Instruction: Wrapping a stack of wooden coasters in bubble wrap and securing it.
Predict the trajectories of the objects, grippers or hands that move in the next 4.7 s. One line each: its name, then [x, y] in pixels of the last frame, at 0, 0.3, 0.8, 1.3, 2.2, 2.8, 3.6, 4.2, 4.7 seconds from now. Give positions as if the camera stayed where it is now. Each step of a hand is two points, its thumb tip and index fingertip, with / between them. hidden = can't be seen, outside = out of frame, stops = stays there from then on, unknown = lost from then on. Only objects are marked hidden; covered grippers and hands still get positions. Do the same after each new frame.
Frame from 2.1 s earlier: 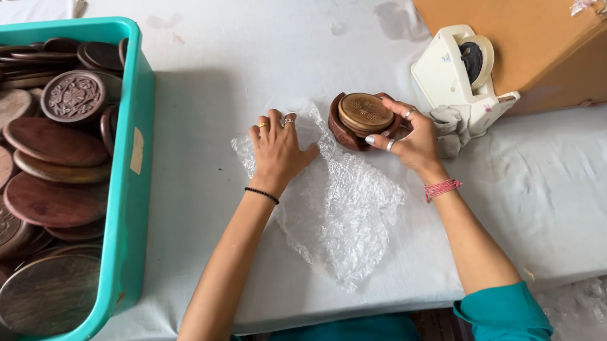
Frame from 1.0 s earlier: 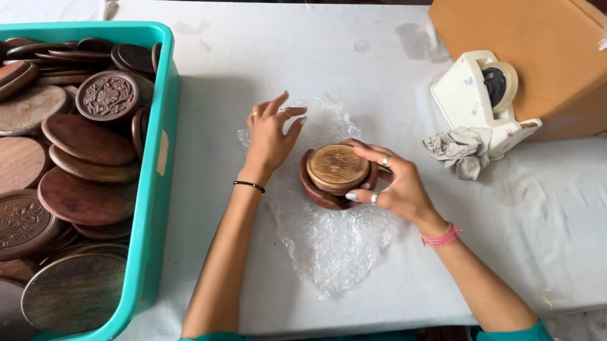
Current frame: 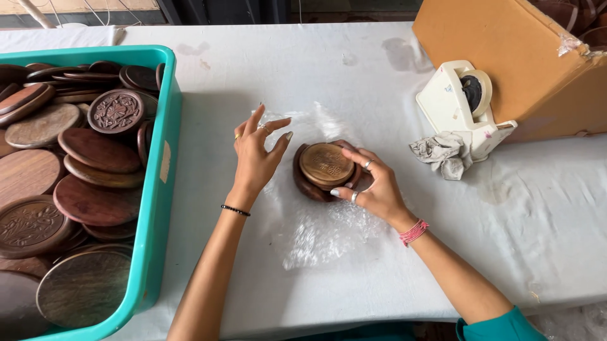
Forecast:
stack of wooden coasters in holder: [326, 170] [324, 171] [331, 172] [322, 175] [312, 178] [318, 171] stops
sheet of clear bubble wrap: [321, 194] [314, 192] [328, 193] [321, 199] [315, 197] [316, 183] [323, 169] [318, 183] [319, 176]
left hand: [290, 139]/[286, 123] [284, 148]/[241, 118] [311, 159]/[292, 137] [299, 153]/[302, 144] [300, 187]/[287, 146] [273, 144]/[270, 138] [257, 118]/[261, 110] [284, 110]/[281, 80] [258, 125]/[256, 132]
right hand: [334, 195]/[341, 153] [330, 197]/[341, 150] [330, 201]/[343, 148] [327, 208]/[337, 152] [337, 184]/[354, 157] [344, 189]/[335, 163] [341, 132]/[336, 112] [357, 143]/[359, 127] [347, 141]/[359, 130]

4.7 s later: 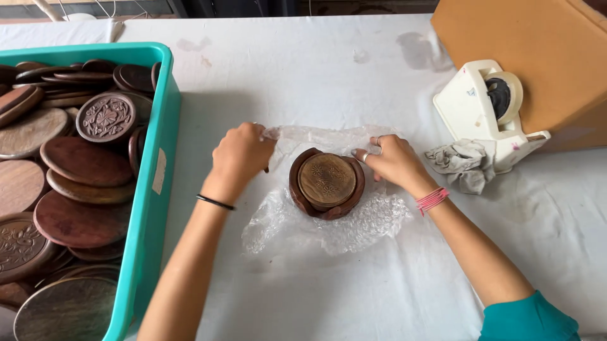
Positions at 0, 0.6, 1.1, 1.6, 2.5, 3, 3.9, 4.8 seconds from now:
stack of wooden coasters in holder: [326, 184] [326, 184] [330, 182] [332, 179] [335, 173] [327, 181] [320, 167] [324, 173]
left hand: [263, 133]/[261, 140] [296, 133]/[271, 124] [305, 164]/[292, 149] [302, 168]/[303, 142] [298, 192]/[291, 147] [279, 155]/[307, 136] [303, 165]/[293, 137] [261, 130]/[262, 129]
right hand: [360, 150]/[374, 137] [354, 154]/[370, 119] [347, 228]/[344, 148] [347, 219]/[330, 169] [353, 196]/[350, 164] [346, 190]/[339, 169] [334, 159]/[352, 172] [394, 128]/[389, 125]

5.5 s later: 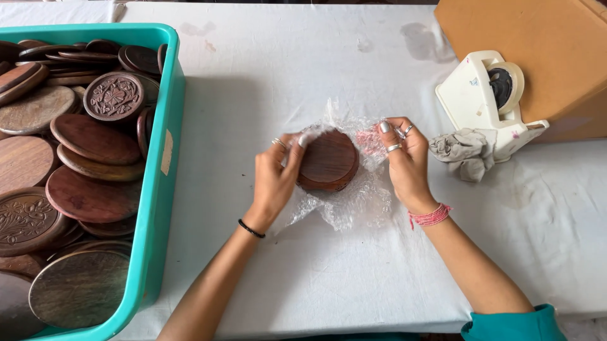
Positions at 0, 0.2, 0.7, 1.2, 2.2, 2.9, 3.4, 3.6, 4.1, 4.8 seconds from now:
sheet of clear bubble wrap: [340, 169] [343, 169] [330, 174] [328, 175] [328, 177] [327, 177] [332, 187] [332, 187] [342, 186] [342, 174]
left hand: [301, 147]/[307, 140] [321, 164]/[327, 155] [346, 190]/[332, 162] [304, 163]/[303, 125] [318, 176]/[326, 165] [289, 147]/[291, 135] [298, 147]/[308, 125] [301, 146]/[294, 131] [309, 153]/[294, 135] [317, 169]/[328, 162]
right hand: [379, 130]/[374, 133] [385, 132]/[378, 136] [358, 145]/[347, 149] [343, 169]/[339, 169] [345, 169]/[344, 163] [335, 189]/[326, 158] [355, 187]/[327, 165] [356, 188]/[327, 170] [360, 179]/[327, 172] [323, 244]/[314, 218]

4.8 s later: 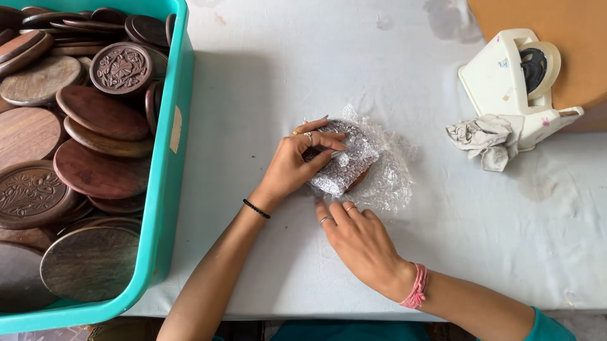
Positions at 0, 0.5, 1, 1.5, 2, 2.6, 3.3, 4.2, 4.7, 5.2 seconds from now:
left hand: [331, 155]/[343, 149] [336, 158]/[343, 153] [331, 194]/[341, 175] [338, 173]/[337, 164] [337, 182]/[340, 173] [344, 167]/[329, 154] [342, 167]/[347, 157] [345, 170]/[347, 162] [349, 174]/[356, 165] [352, 162]/[343, 161]
right hand: [333, 233]/[325, 206] [360, 197]/[353, 190] [359, 227]/[359, 190] [369, 204]/[362, 182] [354, 167]/[351, 163] [346, 152]/[351, 141] [386, 191]/[389, 168] [364, 162]/[354, 158] [359, 148]/[356, 144] [382, 174]/[381, 116]

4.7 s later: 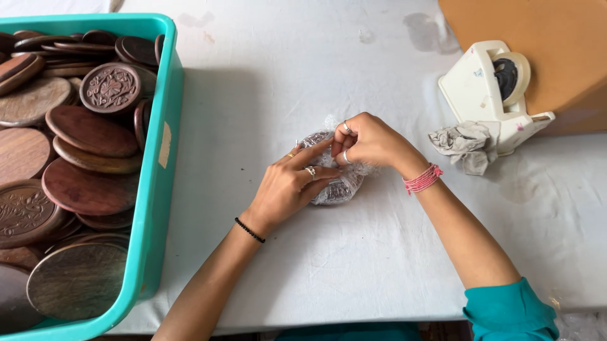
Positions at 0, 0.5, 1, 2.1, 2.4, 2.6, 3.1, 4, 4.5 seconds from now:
stack of wooden coasters in holder: [330, 169] [330, 168] [321, 168] [324, 164] [324, 163] [319, 162] [318, 164] [316, 164] [309, 163]
sheet of clear bubble wrap: [336, 165] [340, 162] [337, 160] [336, 154] [336, 153] [331, 151] [318, 156] [323, 156] [315, 156]
left hand: [332, 184]/[338, 175] [335, 173]/[326, 172] [328, 166]/[299, 135] [330, 177]/[293, 123] [331, 175]/[301, 126] [328, 171]/[298, 125] [331, 173]/[292, 120] [324, 167]/[297, 129] [311, 167]/[288, 127]
right hand: [342, 158]/[338, 154] [366, 182]/[362, 127] [392, 139]/[387, 131] [396, 97]/[384, 89] [394, 72]/[378, 82] [389, 77]/[373, 84] [337, 143]/[326, 127] [332, 177]/[323, 165] [317, 194]/[313, 165]

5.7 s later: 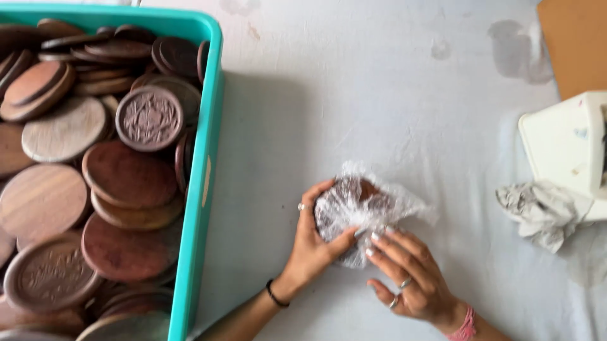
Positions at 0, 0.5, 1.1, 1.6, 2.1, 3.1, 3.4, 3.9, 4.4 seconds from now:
stack of wooden coasters in holder: [353, 220] [354, 228] [357, 235] [358, 234] [358, 235] [370, 244] [373, 244] [380, 256] [379, 249]
sheet of clear bubble wrap: [362, 214] [364, 228] [363, 228] [364, 232] [363, 232] [377, 242] [380, 242] [388, 255] [387, 248]
left hand: [357, 230]/[332, 182] [360, 237]/[334, 185] [359, 242]/[336, 189] [360, 242]/[335, 184] [362, 244]/[339, 187] [356, 208]/[365, 200] [355, 200]/[367, 200] [361, 226]/[376, 221] [363, 238]/[377, 221]
right hand: [370, 279]/[370, 250] [374, 284]/[374, 263] [353, 175]/[363, 183] [395, 186]/[393, 179] [409, 204]/[417, 174] [384, 265]/[382, 208] [377, 258]/[380, 209] [376, 256]/[372, 222] [377, 265]/[376, 219]

